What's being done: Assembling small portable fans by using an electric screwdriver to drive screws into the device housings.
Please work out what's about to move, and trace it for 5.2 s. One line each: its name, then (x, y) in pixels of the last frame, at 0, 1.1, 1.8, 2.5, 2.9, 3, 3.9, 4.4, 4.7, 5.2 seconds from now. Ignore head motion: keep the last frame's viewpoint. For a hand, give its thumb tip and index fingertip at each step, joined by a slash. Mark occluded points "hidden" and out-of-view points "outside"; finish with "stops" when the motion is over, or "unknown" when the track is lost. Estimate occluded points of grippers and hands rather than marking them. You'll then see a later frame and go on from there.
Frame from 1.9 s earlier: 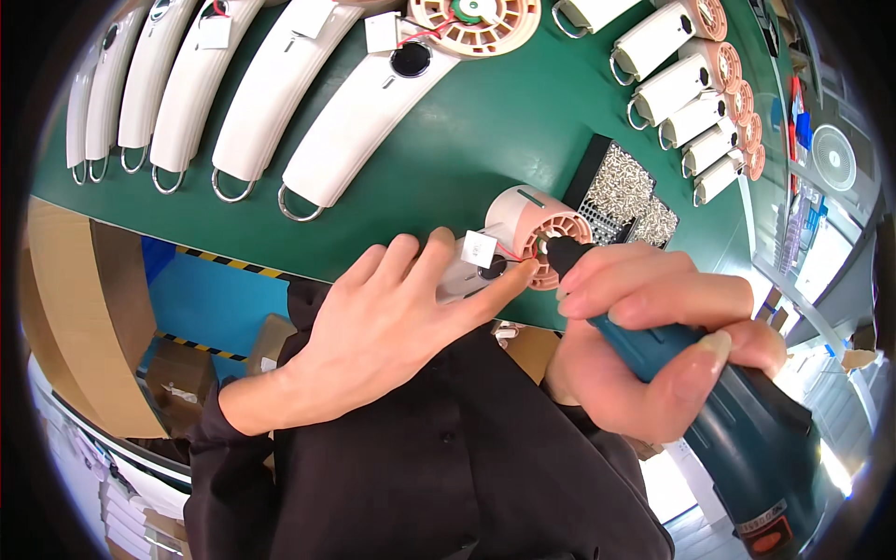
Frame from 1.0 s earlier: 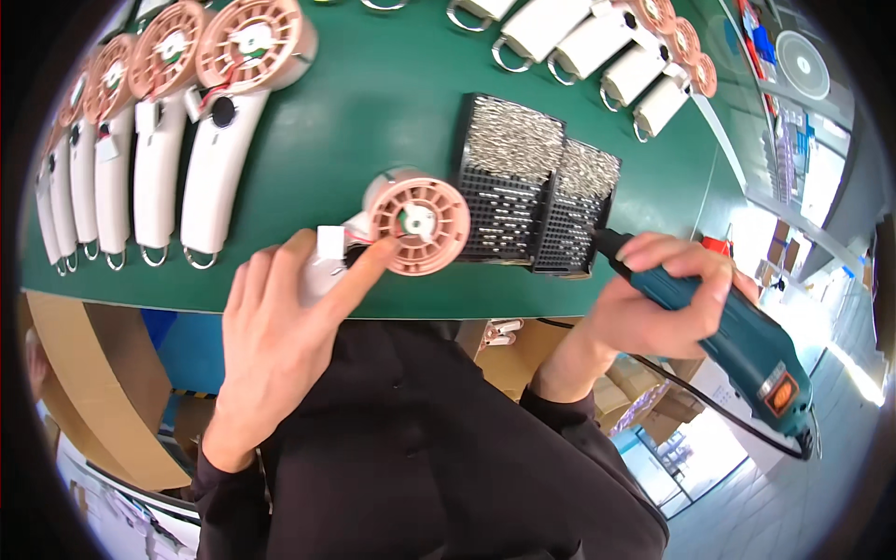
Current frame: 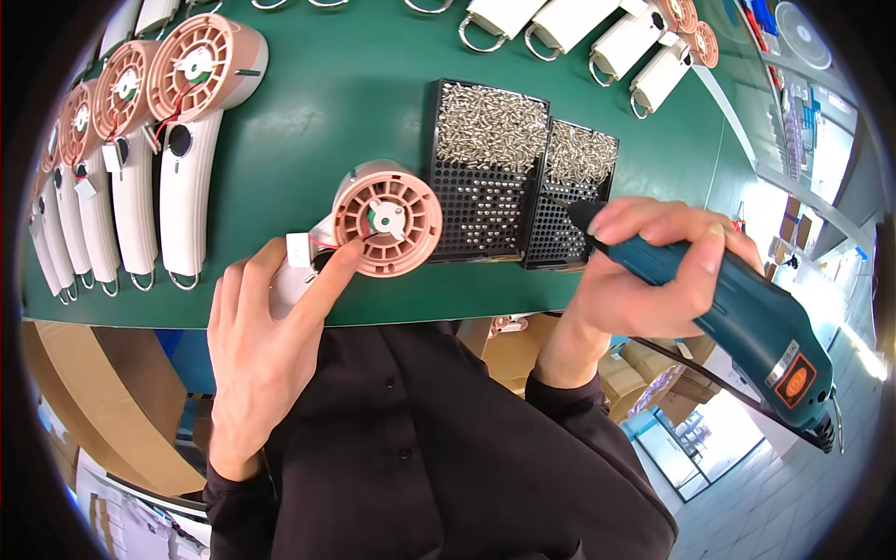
teal electric screwdriver: (714, 297) (623, 422) (721, 398) (729, 362) (726, 327) (725, 355) (690, 327) (672, 317) (668, 317) (556, 475)
white and pink handheld fan: hidden hidden hidden hidden hidden hidden (284, 253) (356, 177) (360, 154) (366, 145)
left hand: (304, 297)/(347, 244) (319, 308)/(306, 234) unknown
right hand: (718, 240)/(733, 224) (566, 341)/(640, 258) (802, 416)/(797, 362) (778, 323)/(811, 289) (779, 289)/(797, 256) (783, 311)/(792, 272) (686, 264)/(722, 230) (649, 237)/(682, 216) (652, 245)/(690, 214) (588, 512)/(629, 447)

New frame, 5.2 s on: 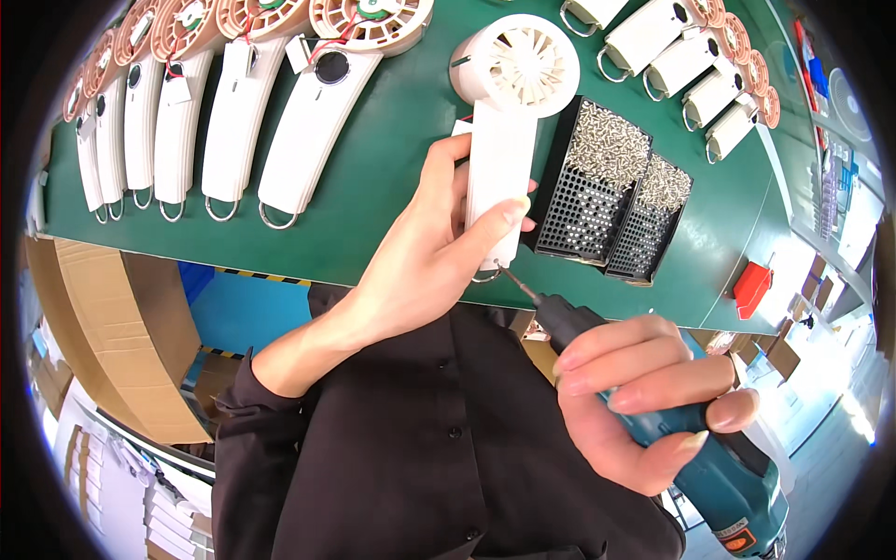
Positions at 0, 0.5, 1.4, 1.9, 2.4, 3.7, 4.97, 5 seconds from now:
teal electric screwdriver: (672, 427) (624, 439) (731, 331) (707, 422) (631, 438) (715, 355) (668, 418) (653, 408)
white and pink handheld fan: (504, 133) (505, 136) (456, 215) (471, 226) (478, 227) (471, 227) (479, 240) (478, 239)
left hand: (512, 206)/(496, 146) (512, 207)/(497, 146) (407, 256)/(440, 200) (411, 276)/(470, 241) (422, 272)/(465, 218) (415, 264)/(488, 220) (428, 281)/(488, 238) (427, 281)/(486, 238)
right hand: (689, 460)/(729, 397) (575, 444)/(647, 411) (743, 285)/(764, 266) (754, 474)/(799, 400) (619, 425)/(666, 370) (720, 320)/(742, 295) (730, 453)/(786, 358) (716, 423)/(766, 327)

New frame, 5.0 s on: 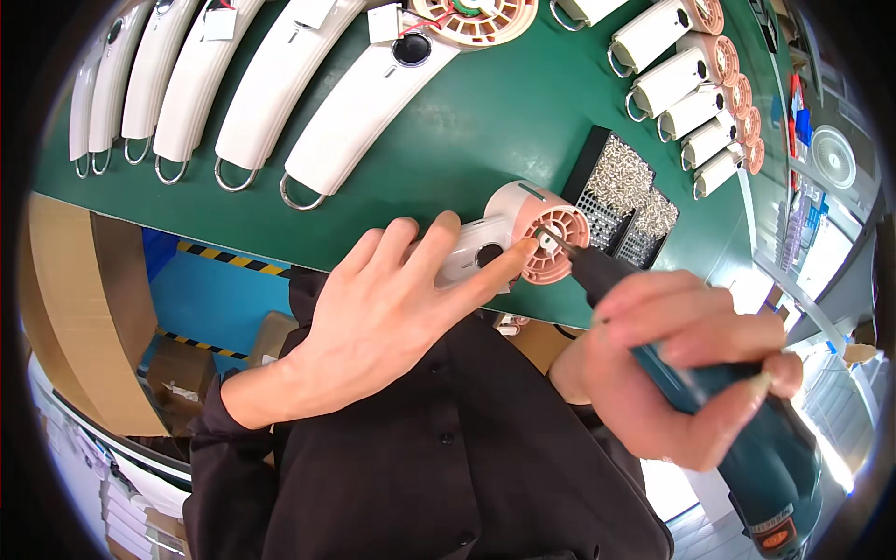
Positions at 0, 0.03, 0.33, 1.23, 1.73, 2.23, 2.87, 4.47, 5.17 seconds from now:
teal electric screwdriver: (707, 392) (700, 385) (693, 399) (716, 367) (711, 363) (708, 399) (741, 369) hidden hidden
left hand: (442, 280)/(513, 245) (440, 281)/(510, 245) (438, 280)/(513, 242) (422, 270)/(500, 234) (421, 270)/(496, 231) (429, 274)/(506, 241) (443, 279)/(460, 207) unknown
right hand: (745, 415)/(784, 346) (737, 394)/(775, 328) (692, 352)/(715, 309) (729, 334)/(735, 329) (722, 331)/(728, 326) (740, 443)/(774, 397) (723, 313)/(734, 296) unknown

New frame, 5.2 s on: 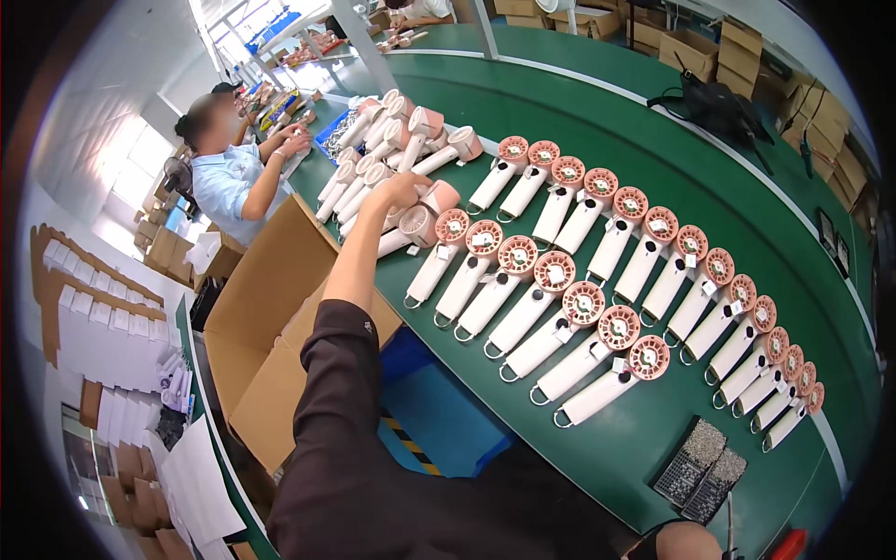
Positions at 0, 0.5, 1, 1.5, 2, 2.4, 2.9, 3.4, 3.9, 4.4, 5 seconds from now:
teal electric screwdriver: hidden hidden hidden (753, 541) (745, 500) (742, 487) (733, 479) (735, 477) (703, 512) (687, 501) (738, 499)
white and pink handheld fan: (424, 200) (428, 173) (408, 152) (644, 430) (659, 410) (662, 409) (661, 412) (662, 416) (667, 415) (669, 415) (647, 424)
left hand: (406, 201)/(429, 184) (424, 178)/(431, 164) (389, 164)/(381, 138) (646, 451)/(648, 434) (663, 423)/(667, 416) (665, 429)/(665, 425) (662, 424)/(667, 421) (660, 436)/(667, 426) (662, 438)/(669, 425) (664, 436)/(670, 423) (630, 457)/(638, 418)

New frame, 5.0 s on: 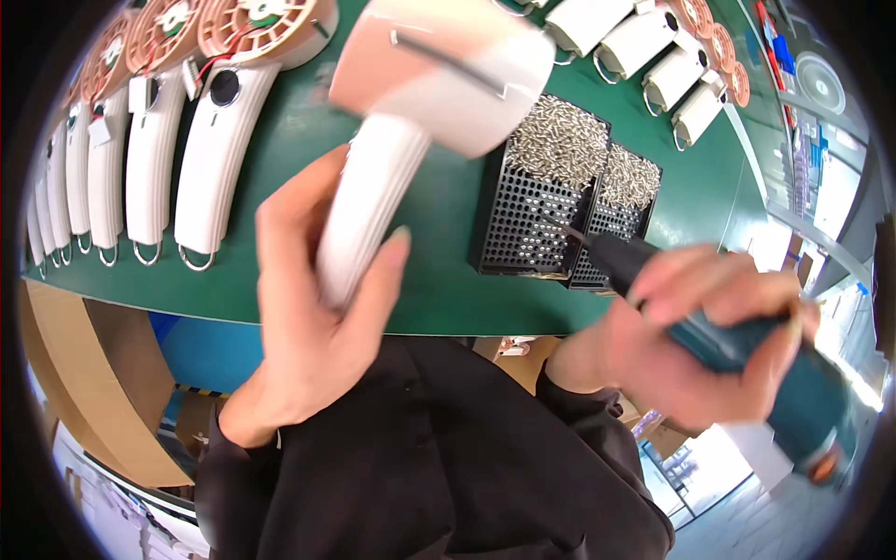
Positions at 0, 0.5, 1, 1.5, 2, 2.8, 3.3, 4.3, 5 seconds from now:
teal electric screwdriver: (735, 343) (718, 323) (717, 323) (710, 438) (600, 478) (729, 320) (725, 321) (694, 419) (675, 441)
white and pink handheld fan: (392, 154) (385, 230) (388, 223) (403, 245) (406, 246) (405, 244) (405, 244) (405, 260) (403, 260)
left hand: (391, 245)/(344, 158) (330, 297)/(348, 219) (341, 286)/(386, 227) (348, 303)/(409, 252) (354, 307)/(415, 251) (348, 300)/(410, 243) (350, 299)/(406, 241) (348, 313)/(417, 262) (341, 317)/(390, 255)
right hand: (792, 367)/(811, 299) (761, 301)/(767, 251) (761, 294)/(762, 237) (773, 554)/(829, 457) (630, 512)/(673, 427) (768, 307)/(784, 248) (761, 289)/(760, 244) (770, 487)/(848, 346) outside/(805, 496)

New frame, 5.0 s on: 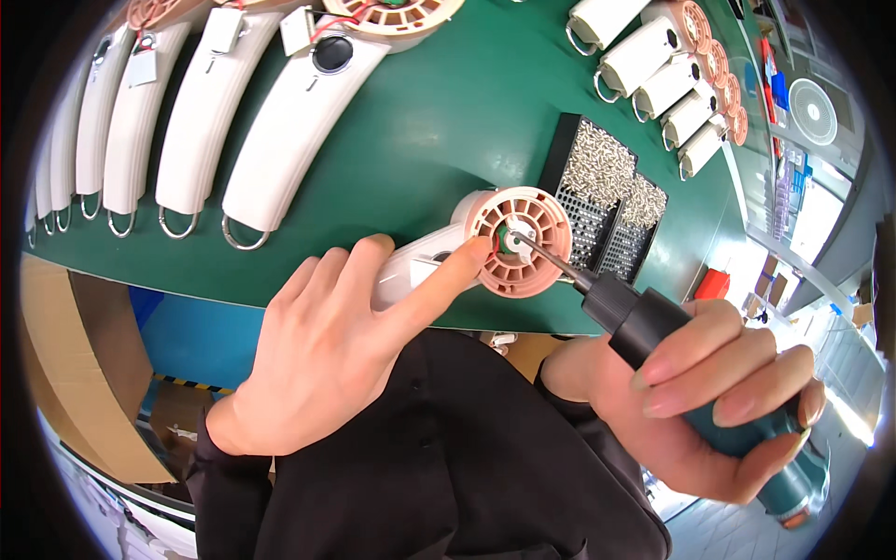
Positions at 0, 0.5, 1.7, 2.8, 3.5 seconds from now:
teal electric screwdriver: (714, 392) (723, 357) (745, 364) (737, 371) (728, 373)
left hand: (386, 307)/(456, 250) (390, 310)/(464, 255) (385, 309)/(471, 265) (393, 308)/(461, 264) (402, 315)/(488, 265)
right hand: (774, 478)/(804, 406) (802, 413)/(816, 336) (783, 361)/(802, 327) (780, 400)/(774, 364) (757, 366)/(773, 321)

